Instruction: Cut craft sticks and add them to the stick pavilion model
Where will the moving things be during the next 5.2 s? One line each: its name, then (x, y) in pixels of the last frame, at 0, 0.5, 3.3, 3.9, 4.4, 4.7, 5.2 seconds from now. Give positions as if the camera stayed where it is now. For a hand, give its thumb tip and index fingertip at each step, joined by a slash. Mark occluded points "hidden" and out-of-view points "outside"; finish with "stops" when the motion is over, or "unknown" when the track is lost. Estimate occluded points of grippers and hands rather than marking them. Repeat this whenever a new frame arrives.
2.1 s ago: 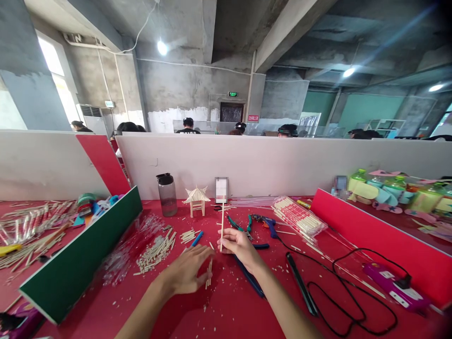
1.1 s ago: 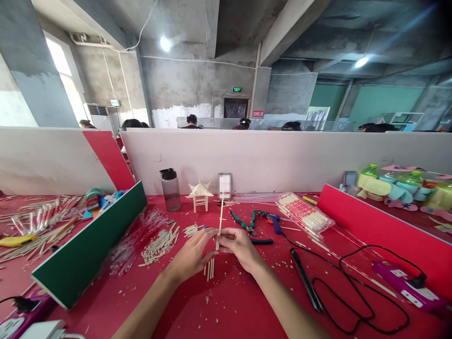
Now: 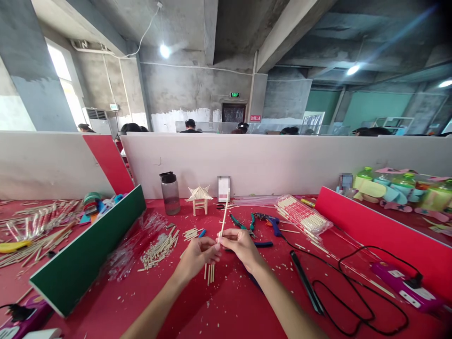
long wooden craft stick: (224, 219) (225, 219) hidden (213, 217) (217, 220) stops
blue ratchet cutter: (258, 246) (258, 246) (238, 242) (225, 239) stops
right hand: (218, 238)/(219, 237) (218, 238)/(218, 238) (244, 251)/(245, 238) (230, 244)/(229, 250) (227, 244)/(227, 252) stops

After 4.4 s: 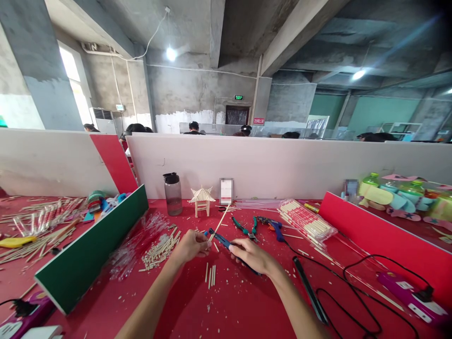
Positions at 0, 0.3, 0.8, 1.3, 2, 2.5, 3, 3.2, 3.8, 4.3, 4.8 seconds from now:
long wooden craft stick: (220, 222) (220, 223) (221, 222) (221, 223) (220, 224) (221, 230) (220, 230) (211, 215) stops
blue ratchet cutter: (225, 243) (223, 243) (224, 243) (222, 244) (215, 243) (214, 249) (216, 248) (216, 248) (234, 241) (242, 248) (242, 248)
short cut wooden stick: hidden hidden hidden hidden hidden hidden hidden hidden hidden (217, 242) (223, 254)
left hand: (216, 244)/(210, 249) (217, 244)/(211, 250) (215, 245)/(209, 250) (213, 245)/(209, 251) (208, 245)/(203, 251) (207, 251)/(202, 254) (211, 253)/(205, 255) (209, 252)/(204, 255) (214, 246)/(204, 248) (223, 243)/(217, 245) (208, 234)/(205, 238)
right hand: (229, 247)/(228, 255) (229, 249)/(231, 257) (228, 247)/(229, 257) (227, 249)/(229, 258) (221, 246)/(224, 259) (220, 247)/(224, 272) (223, 249)/(228, 269) (224, 249)/(228, 271) (235, 245)/(244, 239) (218, 236)/(218, 238) (222, 245)/(223, 247)

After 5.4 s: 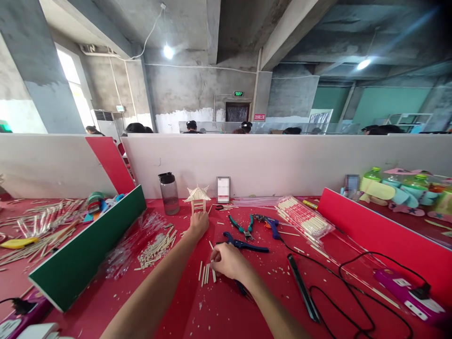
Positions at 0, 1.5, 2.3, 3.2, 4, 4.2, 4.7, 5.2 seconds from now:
long wooden craft stick: (209, 212) (204, 238) stops
left hand: (207, 220)/(206, 221) (208, 254)/(201, 259) stops
right hand: (215, 265)/(212, 262) (207, 288)/(205, 268) (201, 289)/(201, 273) (208, 287)/(204, 267) (204, 286)/(201, 267) (203, 285)/(200, 266) stops

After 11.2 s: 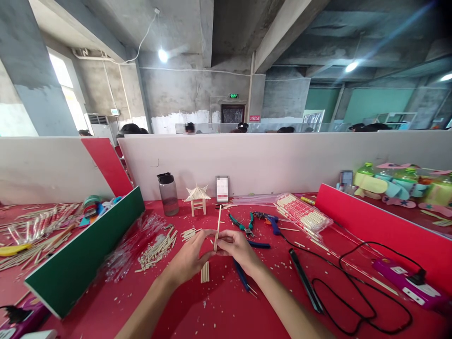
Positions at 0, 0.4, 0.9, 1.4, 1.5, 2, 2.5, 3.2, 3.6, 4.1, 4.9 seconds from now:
long wooden craft stick: (218, 227) (219, 228) (223, 224) (220, 226) (220, 226) (223, 230) (223, 230) (211, 224) (206, 222) (206, 221) (209, 228)
blue ratchet cutter: (249, 256) (249, 256) (249, 256) (249, 256) (249, 256) (249, 256) (249, 256) (249, 256) (234, 244) (217, 242) (215, 244)
left hand: (214, 252)/(217, 235) (213, 252)/(218, 236) (218, 246)/(215, 243) (219, 249)/(216, 252) (219, 248)/(215, 252) (221, 252)/(216, 254) (220, 249)/(219, 249) (213, 242)/(208, 246) (208, 239)/(203, 242) (205, 239)/(201, 243) (208, 245)/(202, 251)
right hand: (216, 241)/(216, 240) (216, 242)/(217, 242) (216, 239)/(218, 241) (214, 241)/(215, 242) (213, 241)/(214, 242) (216, 238)/(217, 240) (216, 238)/(216, 240) (222, 251)/(229, 230) (237, 254)/(240, 236) (225, 246)/(221, 244) (222, 248)/(219, 252)

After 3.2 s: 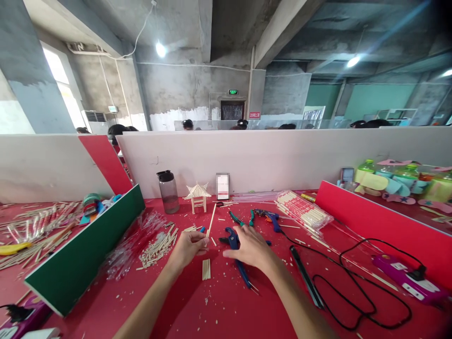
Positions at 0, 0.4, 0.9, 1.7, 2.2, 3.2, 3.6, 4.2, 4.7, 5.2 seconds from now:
long wooden craft stick: (211, 221) (206, 219) (206, 219) (210, 225) (209, 225) (208, 226) (212, 228) (213, 227) (201, 215) (201, 215)
blue ratchet cutter: (235, 242) (235, 241) (219, 239) (216, 241) (215, 240) (209, 238) (210, 240) (211, 241) (223, 231) (232, 237)
left hand: (214, 240)/(209, 243) (209, 236)/(204, 240) (206, 236)/(202, 240) (209, 242)/(203, 248) (207, 242)/(201, 248) (204, 242)/(200, 247) (199, 247)/(200, 251) (198, 247)/(201, 251) (198, 247)/(197, 251) (195, 265)/(193, 266)
right hand: (223, 248)/(229, 227) (238, 251)/(240, 233) (226, 243)/(221, 241) (223, 245)/(220, 249) (222, 244)/(218, 249) (217, 240)/(222, 252) (218, 240)/(225, 258) (219, 240)/(225, 257) (230, 235)/(237, 243) (228, 252)/(231, 234)

